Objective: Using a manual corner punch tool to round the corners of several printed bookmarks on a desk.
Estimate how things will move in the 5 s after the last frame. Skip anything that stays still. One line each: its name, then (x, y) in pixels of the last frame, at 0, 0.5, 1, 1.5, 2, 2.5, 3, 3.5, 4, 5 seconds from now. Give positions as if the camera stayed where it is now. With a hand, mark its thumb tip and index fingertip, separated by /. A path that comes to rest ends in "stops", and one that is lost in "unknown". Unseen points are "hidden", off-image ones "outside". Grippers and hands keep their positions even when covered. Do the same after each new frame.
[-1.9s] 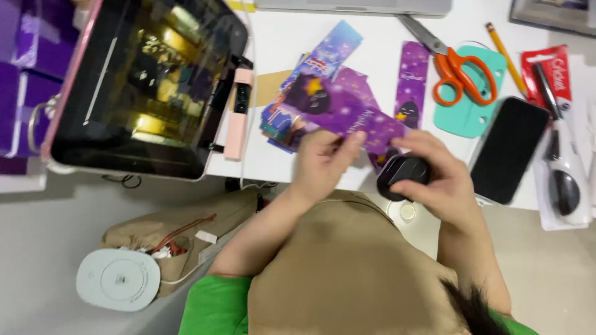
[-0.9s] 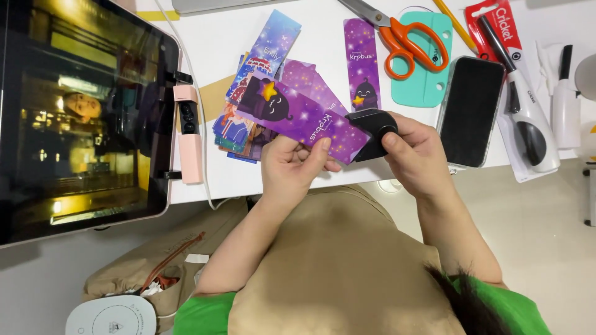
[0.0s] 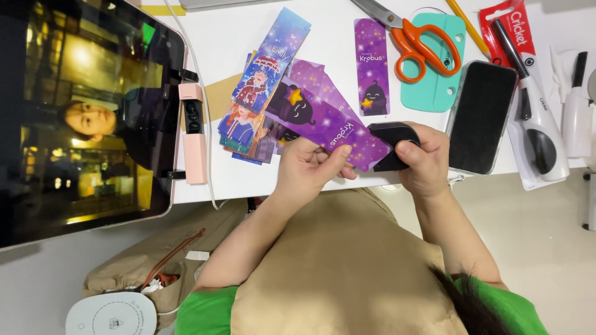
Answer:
black corner punch: (393, 145) (396, 140) (391, 143) (393, 143) (407, 119) (403, 113) (404, 121) (405, 124) (406, 127) (415, 125)
purple Krobus bookmark: (328, 125) (323, 124) (326, 122) (329, 120) (321, 120) (348, 147) (356, 152) (354, 156) (356, 154) (364, 154)
left hand: (346, 152)/(346, 158) (342, 152)/(343, 156) (344, 152)/(343, 156) (341, 149)/(338, 147) (324, 139)/(312, 93) (335, 158)/(337, 111) (342, 163)/(349, 118) (340, 165)/(347, 124) (342, 165)/(348, 124) (348, 164)/(358, 122)
right hand: (393, 138)/(391, 145) (400, 136)/(390, 138) (395, 139)/(381, 139) (398, 136)/(387, 143) (420, 117)/(411, 129) (405, 105)/(408, 125) (413, 114)/(406, 133) (416, 120)/(403, 134) (411, 119)/(407, 135) (423, 118)/(408, 137)

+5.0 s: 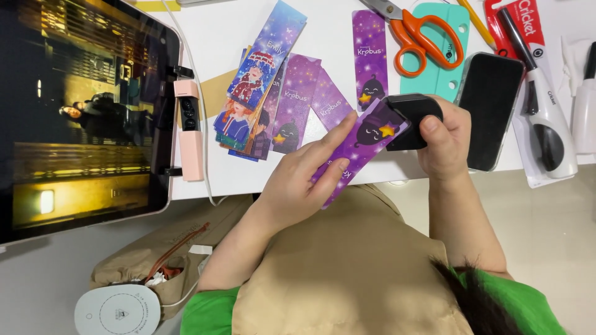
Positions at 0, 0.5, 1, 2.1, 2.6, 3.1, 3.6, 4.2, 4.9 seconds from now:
black corner punch: (413, 121) (404, 120) (413, 115) (373, 134) (378, 142) (380, 146) (402, 134) (365, 152) (378, 144)
purple Krobus bookmark: (359, 151) (353, 149) (344, 148) (294, 149) (300, 143) (303, 139) (295, 136) (294, 117) (302, 124)
left hand: (342, 162)/(352, 118) (337, 157)/(347, 113) (328, 159)/(335, 115) (300, 164)/(320, 172) (313, 154)/(321, 165) (317, 150)/(330, 157) (311, 146)/(323, 156) (325, 159)/(319, 152) (330, 146)/(328, 162)
right hand: (422, 113)/(407, 133) (409, 116)/(401, 130) (424, 109)/(414, 123) (379, 133)/(389, 147) (390, 137)/(381, 151) (389, 141)/(372, 148) (420, 130)/(396, 119) (379, 147)/(365, 146) (387, 138)/(380, 154)

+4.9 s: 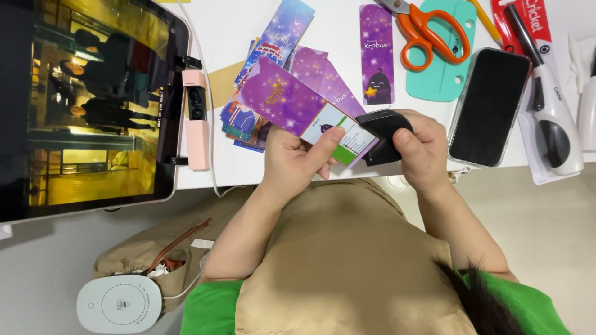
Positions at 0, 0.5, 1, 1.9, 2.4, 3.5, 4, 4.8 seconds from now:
black corner punch: (385, 135) (383, 134) (385, 133) (392, 133) (390, 122) (377, 123) (380, 123) (385, 134)
purple Krobus bookmark: (309, 113) (309, 112) (310, 109) (302, 111) (300, 108) (307, 122) (311, 125) (316, 123)
left hand: (337, 134)/(335, 151) (342, 134)/(337, 149) (339, 133)/(337, 146) (324, 127)/(328, 117) (334, 117)/(337, 135) (347, 132)/(339, 114) (329, 127)/(325, 128) (343, 121)/(336, 126)
right hand: (394, 128)/(386, 145) (391, 123)/(381, 146) (390, 128)/(394, 149) (405, 124)/(400, 145) (409, 113)/(386, 135) (373, 130)/(356, 124) (380, 131)/(365, 122) (377, 145)/(359, 145)

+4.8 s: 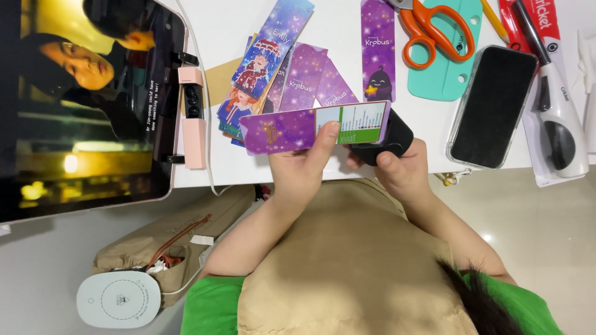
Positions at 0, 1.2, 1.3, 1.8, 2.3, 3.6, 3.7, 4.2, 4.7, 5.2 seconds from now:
black corner punch: (386, 138) (389, 145) (391, 144) (387, 148) (392, 147) (401, 131) (401, 133) (393, 141) (394, 144) (419, 124)
purple Krobus bookmark: (315, 127) (313, 124) (310, 122) (317, 127) (325, 133) (312, 119) (318, 126) (322, 132) (322, 131) (307, 121)
left hand: (342, 125)/(334, 130) (330, 125)/(323, 142) (326, 119)/(319, 137) (332, 127)/(325, 114) (342, 137)/(334, 135) (330, 131)/(328, 134) (332, 137)/(328, 140) (335, 149)/(332, 155) (338, 147)/(334, 153) (325, 125)/(320, 114)
right hand: (377, 150)/(359, 148) (384, 158)/(372, 148) (385, 155)/(378, 161) (377, 159)/(372, 168) (386, 155)/(368, 166) (413, 117)/(393, 126) (410, 120)/(394, 131) (405, 136)/(376, 140) (402, 135)/(383, 144) (440, 113)/(421, 132)

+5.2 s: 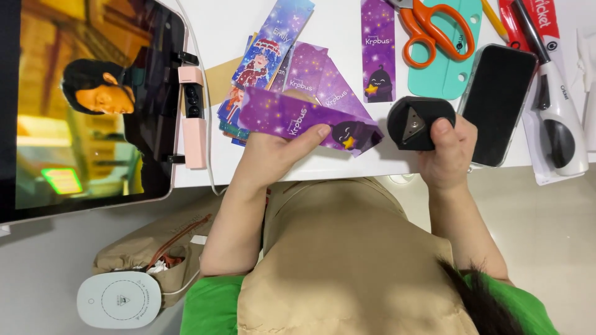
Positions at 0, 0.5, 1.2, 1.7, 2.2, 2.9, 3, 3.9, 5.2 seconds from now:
black corner punch: (420, 124) (422, 127) (401, 142) (393, 147) (395, 144) (400, 142) (400, 142) (451, 114) (452, 118)
purple Krobus bookmark: (308, 121) (315, 122) (323, 123) (328, 120) (335, 111) (337, 110) (336, 108) (367, 54) (385, 56)
purple Krobus bookmark: (339, 96) (339, 96) (339, 96) (339, 96) (339, 96) (339, 96) (339, 96) (339, 96) (362, 126)
left hand: (326, 126)/(322, 115) (329, 135)/(323, 123) (333, 140)/(329, 128) (341, 139)/(335, 125) (348, 133)/(329, 118) (344, 131)/(325, 120) (344, 130)/(326, 120) (380, 60)/outside (359, 169)/(368, 150)
right hand: (441, 113)/(422, 132) (439, 120)/(427, 140) (409, 140)/(403, 156) (396, 147)/(389, 158) (400, 146)/(386, 151) (408, 140)/(390, 149) (409, 139)/(391, 148) (470, 120)/(440, 122) (477, 121)/(432, 127)

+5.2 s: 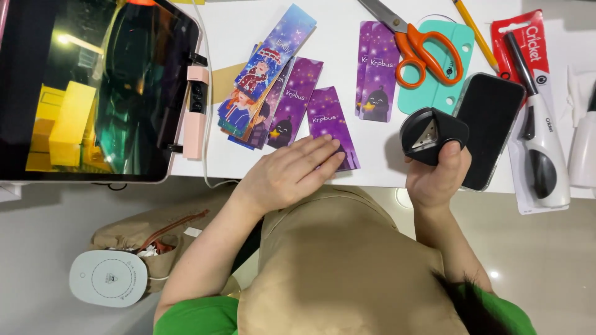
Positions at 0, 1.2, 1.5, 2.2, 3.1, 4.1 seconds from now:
black corner punch: (433, 136) (413, 132) (342, 154) (407, 117) (373, 115) (385, 121)
purple Krobus bookmark: (332, 128) (279, 133) (282, 134) (313, 132) (322, 141) (322, 147)
left hand: (337, 172)/(346, 156) (307, 181)/(311, 177) (307, 201)/(323, 200) (315, 117)/(320, 116) (331, 129)/(334, 134) (330, 134)/(331, 140)
right hand: (455, 140)/(414, 143) (429, 133)/(401, 142) (360, 136)/(338, 159) (435, 112)/(412, 104) (389, 98)/(367, 122) (393, 111)/(394, 140)

